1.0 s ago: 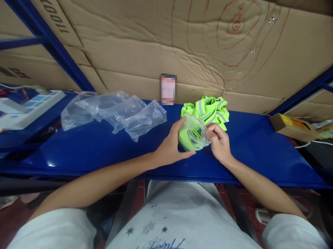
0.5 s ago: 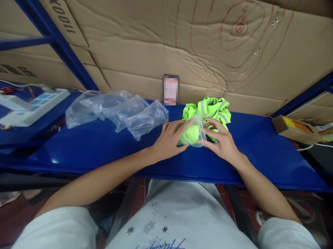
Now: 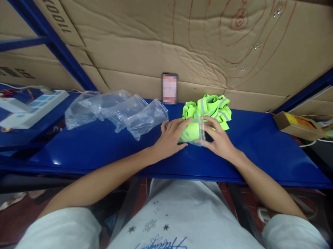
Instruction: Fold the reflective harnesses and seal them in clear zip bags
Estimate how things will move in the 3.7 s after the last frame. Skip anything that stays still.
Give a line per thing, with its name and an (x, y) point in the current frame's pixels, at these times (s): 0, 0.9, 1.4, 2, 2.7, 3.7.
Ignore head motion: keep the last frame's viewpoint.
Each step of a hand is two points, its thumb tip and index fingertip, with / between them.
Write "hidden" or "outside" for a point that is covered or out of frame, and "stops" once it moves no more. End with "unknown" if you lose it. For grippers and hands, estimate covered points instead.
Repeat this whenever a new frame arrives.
clear zip bag: (190, 131) (191, 132) (191, 135) (189, 135) (166, 109) (159, 115)
rolled neon reflective harness: (190, 131) (191, 133) (194, 135) (195, 137) (244, 96) (235, 115)
left hand: (186, 143)/(190, 119) (185, 140)/(191, 120) (185, 142)/(198, 129) (185, 142)/(201, 133) (167, 119)/(169, 100) (191, 158)/(192, 154)
right hand: (196, 142)/(196, 127) (199, 139)/(199, 127) (194, 146)/(191, 127) (190, 147)/(191, 136) (250, 102)/(240, 99) (245, 117)/(248, 114)

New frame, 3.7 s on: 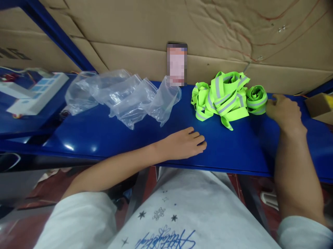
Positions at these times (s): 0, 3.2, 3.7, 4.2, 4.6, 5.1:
left hand: (202, 149)/(203, 144) (291, 149)/(301, 156) (271, 158)/(290, 154) (192, 127)/(213, 118) (193, 127)/(199, 120) (195, 128)/(200, 117)

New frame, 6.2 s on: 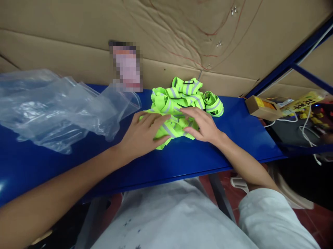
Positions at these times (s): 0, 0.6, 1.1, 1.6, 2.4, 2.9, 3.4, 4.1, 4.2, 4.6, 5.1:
loose neon reflective harness with black buckle: (172, 127) (172, 127) (174, 126) (173, 124) (196, 121) (176, 125) (168, 126) (170, 117) (170, 116) (173, 129) (176, 135)
left hand: (169, 136)/(170, 117) (169, 143)/(173, 133) (169, 142)/(163, 143) (167, 139)/(163, 135) (172, 141)/(176, 122) (171, 140)/(172, 117) (151, 121)/(153, 118) (148, 113)/(153, 113) (149, 115)/(154, 115) (152, 126)/(157, 110) (175, 139)/(177, 132)
right hand: (183, 131)/(178, 110) (181, 135)/(176, 115) (189, 117)/(184, 114) (189, 129)/(184, 115) (229, 84)/(215, 93) (187, 137)/(176, 135) (181, 152)/(175, 147) (204, 118)/(195, 110) (199, 119)/(190, 109) (184, 129)/(181, 115) (194, 136)/(179, 124)

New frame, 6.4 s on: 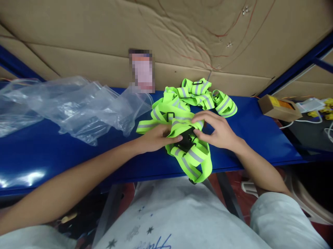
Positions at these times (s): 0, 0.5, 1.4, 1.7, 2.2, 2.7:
loose neon reflective harness with black buckle: (183, 138) (189, 137) (199, 127) (193, 133) (189, 141) (190, 142)
left hand: (184, 138)/(185, 136) (182, 130)/(183, 126) (172, 119)/(167, 107) (181, 141)/(188, 129) (182, 146)/(189, 138) (182, 144)/(185, 137)
right hand: (196, 131)/(192, 123) (200, 117)/(202, 118) (210, 116)/(211, 111) (201, 118)/(197, 120) (191, 131)/(187, 131) (185, 151)/(182, 127)

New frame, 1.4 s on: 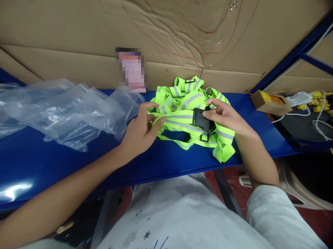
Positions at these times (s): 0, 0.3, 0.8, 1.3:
loose neon reflective harness with black buckle: (193, 126) (187, 133) (183, 141) (184, 141)
left hand: (165, 120)/(159, 107) (175, 141)/(182, 129) (177, 146)/(184, 138) (177, 144)/(179, 138)
right hand: (202, 115)/(204, 109) (194, 117)/(190, 119) (184, 131)/(181, 131) (179, 151)/(176, 127)

